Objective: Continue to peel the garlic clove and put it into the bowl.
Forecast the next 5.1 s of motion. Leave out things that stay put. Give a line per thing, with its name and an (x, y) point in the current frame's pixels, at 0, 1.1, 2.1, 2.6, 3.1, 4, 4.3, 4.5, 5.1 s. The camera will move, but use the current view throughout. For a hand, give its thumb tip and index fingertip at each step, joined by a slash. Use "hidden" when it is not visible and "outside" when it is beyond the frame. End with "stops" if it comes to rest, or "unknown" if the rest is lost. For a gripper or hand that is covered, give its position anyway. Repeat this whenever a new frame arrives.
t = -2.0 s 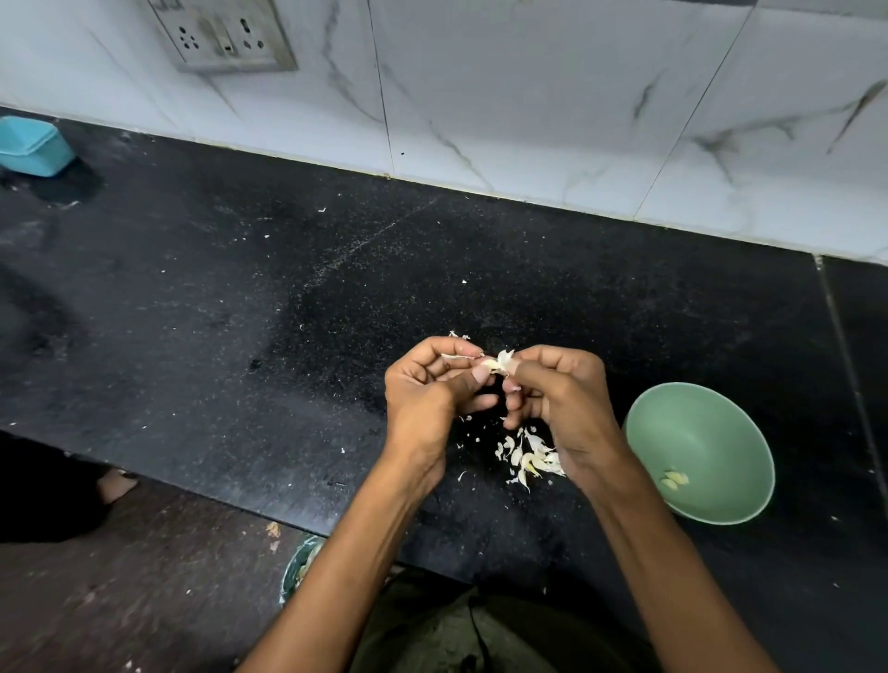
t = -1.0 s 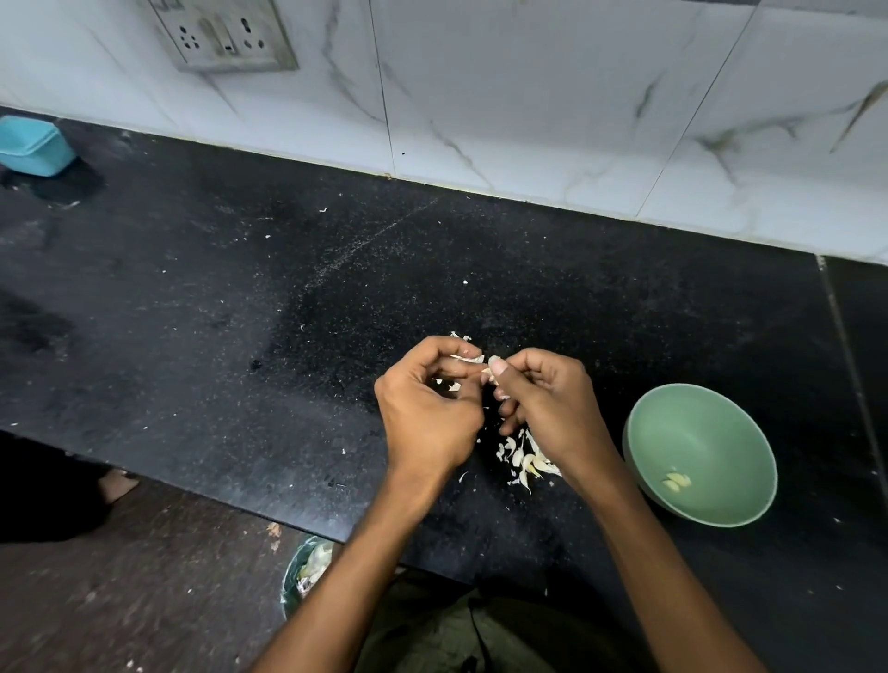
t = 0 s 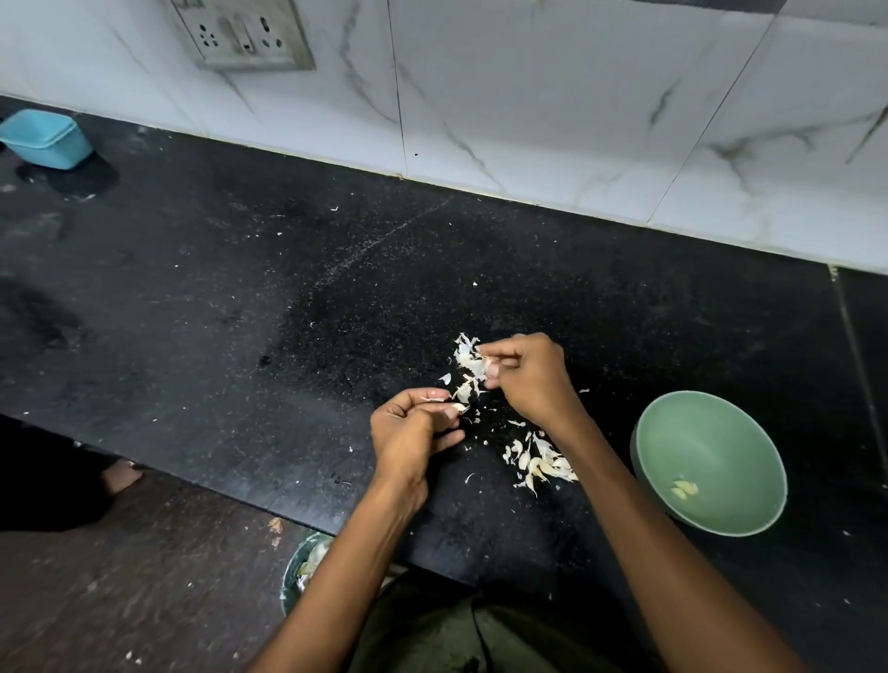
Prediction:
small garlic clove: (458, 407) (467, 404) (605, 446) (682, 469) stops
left hand: (451, 418)/(451, 398) (463, 410)/(456, 397) (520, 448)/(527, 429) (481, 422)/(498, 428) (478, 450)/(486, 421) (485, 444)/(493, 422) (504, 436)/(508, 420) (520, 425)/(523, 412) (509, 406)/(508, 397)
right hand: (494, 364)/(480, 349) (473, 383)/(472, 370) (667, 443)/(664, 432) (537, 398)/(533, 406) (527, 450)/(514, 434) (522, 467)/(518, 454) (526, 428)/(517, 414) (522, 419)/(526, 405) (520, 409)/(512, 406)

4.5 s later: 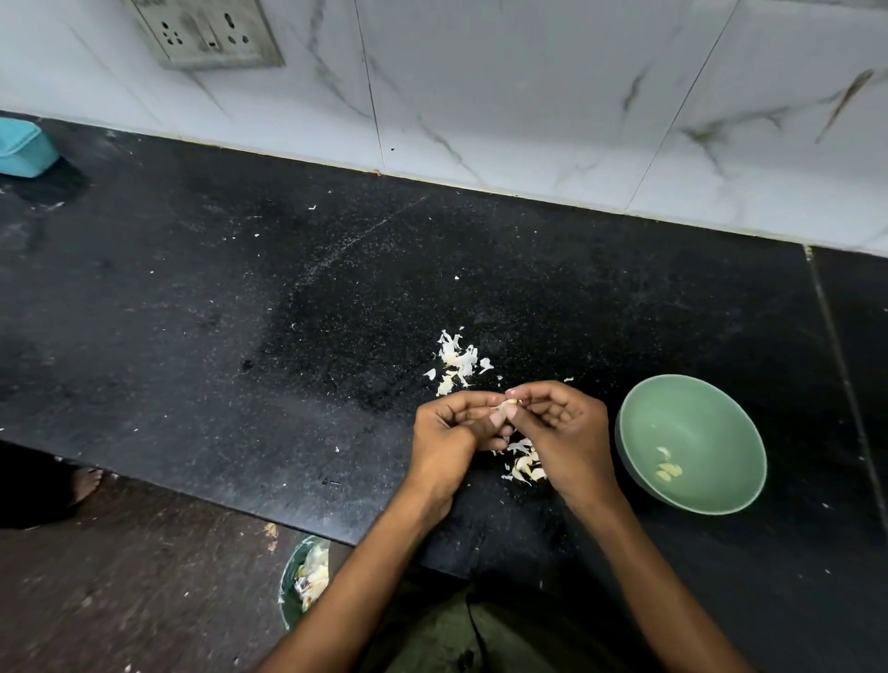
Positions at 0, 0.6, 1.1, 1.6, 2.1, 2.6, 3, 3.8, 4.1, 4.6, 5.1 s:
plump garlic clove: (509, 404) (497, 400) (501, 401) (500, 402) (500, 402) (522, 404) (512, 414) (500, 397) (497, 393) (502, 386) (493, 378)
left hand: (504, 417)/(506, 403) (492, 398)/(490, 389) (495, 400)/(497, 389) (495, 398)/(501, 390) (483, 395)/(497, 401) (508, 435)/(514, 427) (507, 422)/(511, 396) (467, 400)/(489, 389) (466, 397)/(485, 386) (485, 386)/(495, 376) (492, 383)/(491, 373)
right hand: (506, 410)/(509, 396) (502, 400)/(494, 398) (509, 403)/(501, 399) (504, 403)/(504, 403) (517, 406)/(511, 403) (536, 406)/(531, 405) (526, 411)/(521, 415) (510, 403)/(503, 393) (507, 398)/(502, 387) (513, 385)/(507, 376) (520, 379)/(513, 371)

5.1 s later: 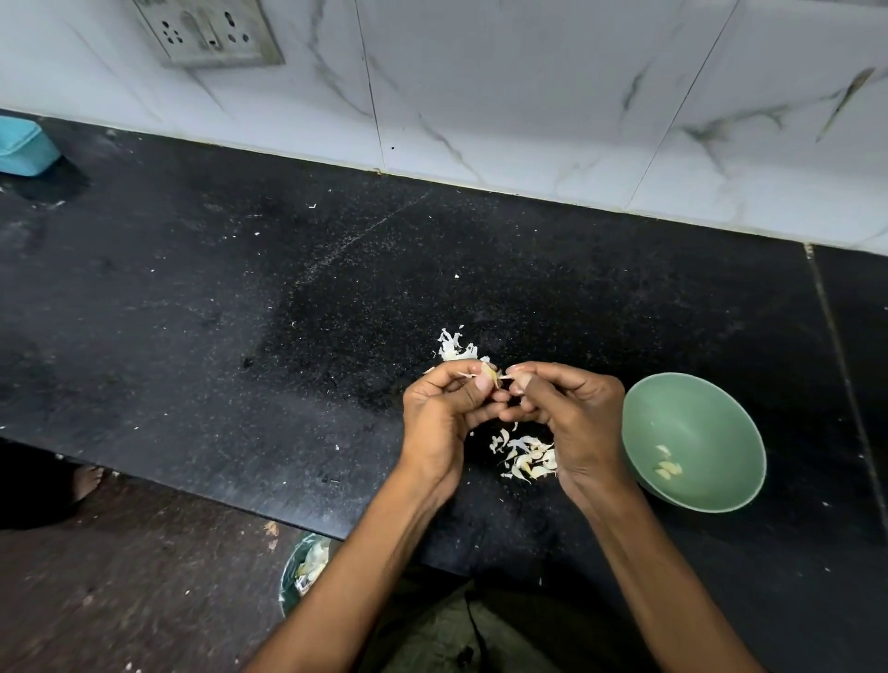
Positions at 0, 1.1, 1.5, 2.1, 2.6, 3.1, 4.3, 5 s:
left hand: (492, 381)/(490, 371) (490, 388)/(492, 383) (490, 384)/(490, 381) (485, 380)/(494, 372) (487, 374)/(499, 362) (486, 364)/(496, 363) (482, 366)/(488, 358) (477, 367)/(482, 365)
right hand: (519, 376)/(513, 369) (505, 378)/(501, 375) (507, 377)/(502, 371) (501, 372)/(503, 368) (513, 361)/(512, 357) (504, 365)/(504, 357) (496, 366)/(496, 370) (484, 377)/(488, 388)

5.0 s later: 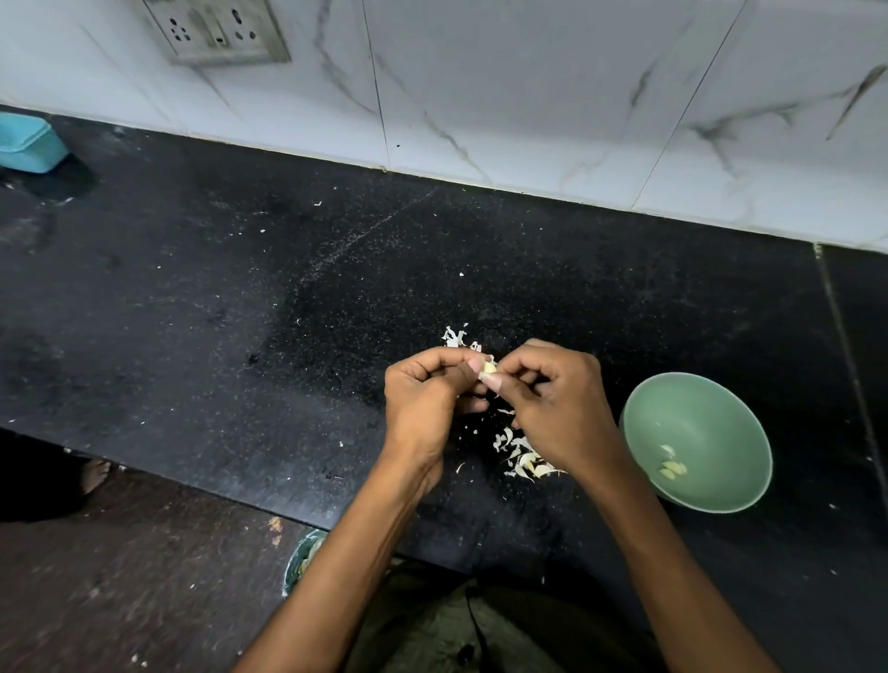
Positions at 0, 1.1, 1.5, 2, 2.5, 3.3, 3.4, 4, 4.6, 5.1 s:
plump garlic clove: (490, 368) (476, 341) (480, 339) (478, 347) (480, 354) (485, 357) (486, 357) (471, 349) (478, 356) (461, 354)
left hand: (482, 365)/(486, 363) (466, 339)/(474, 333) (468, 342)/(469, 335) (465, 347)/(467, 343) (467, 354)/(471, 354) (475, 355)/(483, 348) (477, 357)/(484, 352) (469, 361)/(474, 352) (474, 361)/(477, 351) (461, 364)/(465, 354)
right hand: (489, 375)/(492, 386) (481, 348)/(479, 349) (482, 341)/(479, 343) (482, 353)/(478, 350) (483, 362)/(481, 362) (491, 358)/(491, 366) (489, 359)/(491, 369) (507, 354)/(498, 361) (493, 353)/(486, 361) (493, 347)/(488, 357)

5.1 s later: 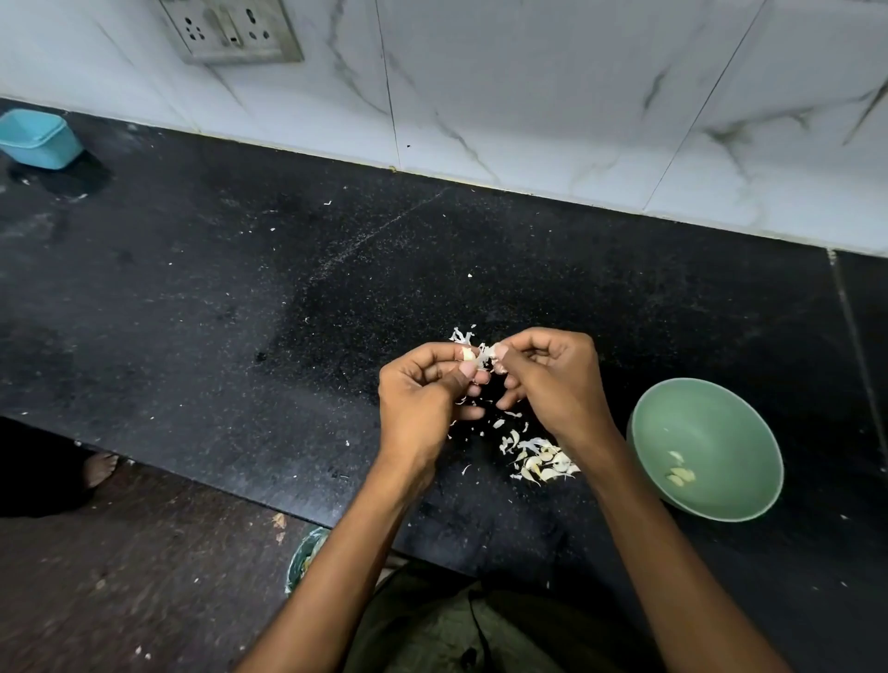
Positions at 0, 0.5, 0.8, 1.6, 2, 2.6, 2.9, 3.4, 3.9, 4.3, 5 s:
plump garlic clove: (469, 355) (449, 377) (451, 380) (467, 366) (480, 375) (485, 376) (477, 375) (484, 382) (483, 394) (488, 366) (484, 375)
left hand: (469, 366)/(473, 356) (454, 393)/(462, 393) (451, 405)/(466, 396) (460, 360)/(463, 357) (473, 362)/(480, 368) (476, 359)/(488, 368) (470, 358)/(477, 361) (481, 363)/(481, 364) (479, 373)/(486, 380) (488, 373)/(491, 359) (486, 388)/(480, 374)
right hand: (501, 350)/(496, 359) (482, 353)/(476, 350) (463, 358)/(487, 359) (476, 354)/(477, 352) (484, 373)/(488, 377) (499, 358)/(497, 373) (494, 362)/(487, 366) (490, 379)/(490, 393) (491, 388)/(489, 398) (498, 368)/(496, 371) (513, 367)/(502, 370)

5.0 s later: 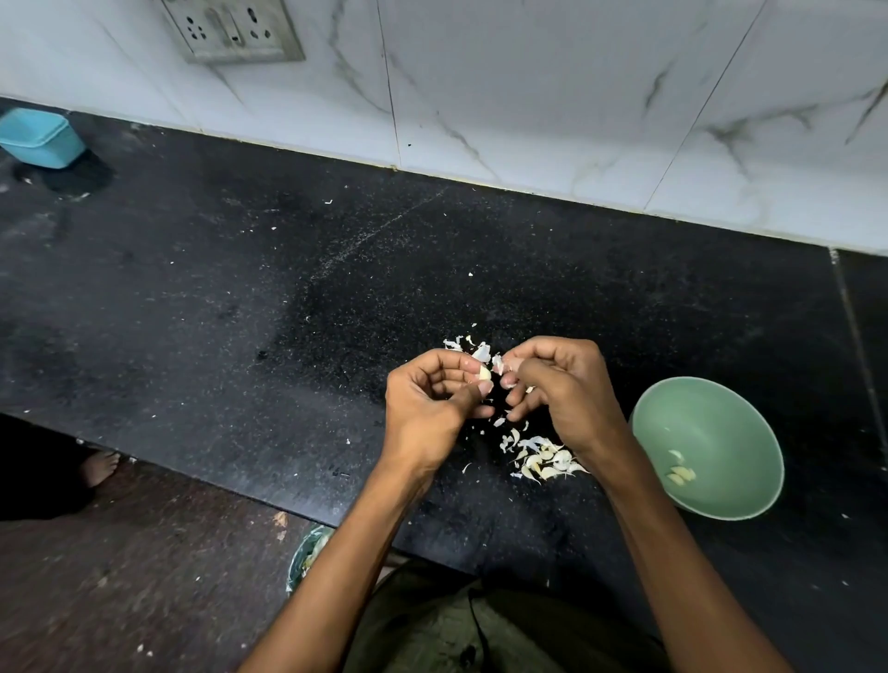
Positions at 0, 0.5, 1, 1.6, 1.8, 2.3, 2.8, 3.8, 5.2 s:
plump garlic clove: (484, 373) (488, 377) (639, 402) (655, 438) stops
left hand: (487, 387)/(481, 373) (490, 388)/(484, 384) (533, 420)/(533, 409) (538, 430)/(541, 418) (531, 428)/(535, 419) (523, 390)/(525, 374) (478, 366)/(505, 357) (467, 426)/(480, 405) (482, 393)/(489, 401)
right hand: (513, 365)/(502, 369) (488, 367)/(497, 376) (636, 383)/(646, 396) (644, 404)/(649, 395) (654, 399)/(654, 391) (530, 368)/(506, 394) (485, 360)/(471, 340) (520, 438)/(511, 426) (488, 399)/(496, 398)

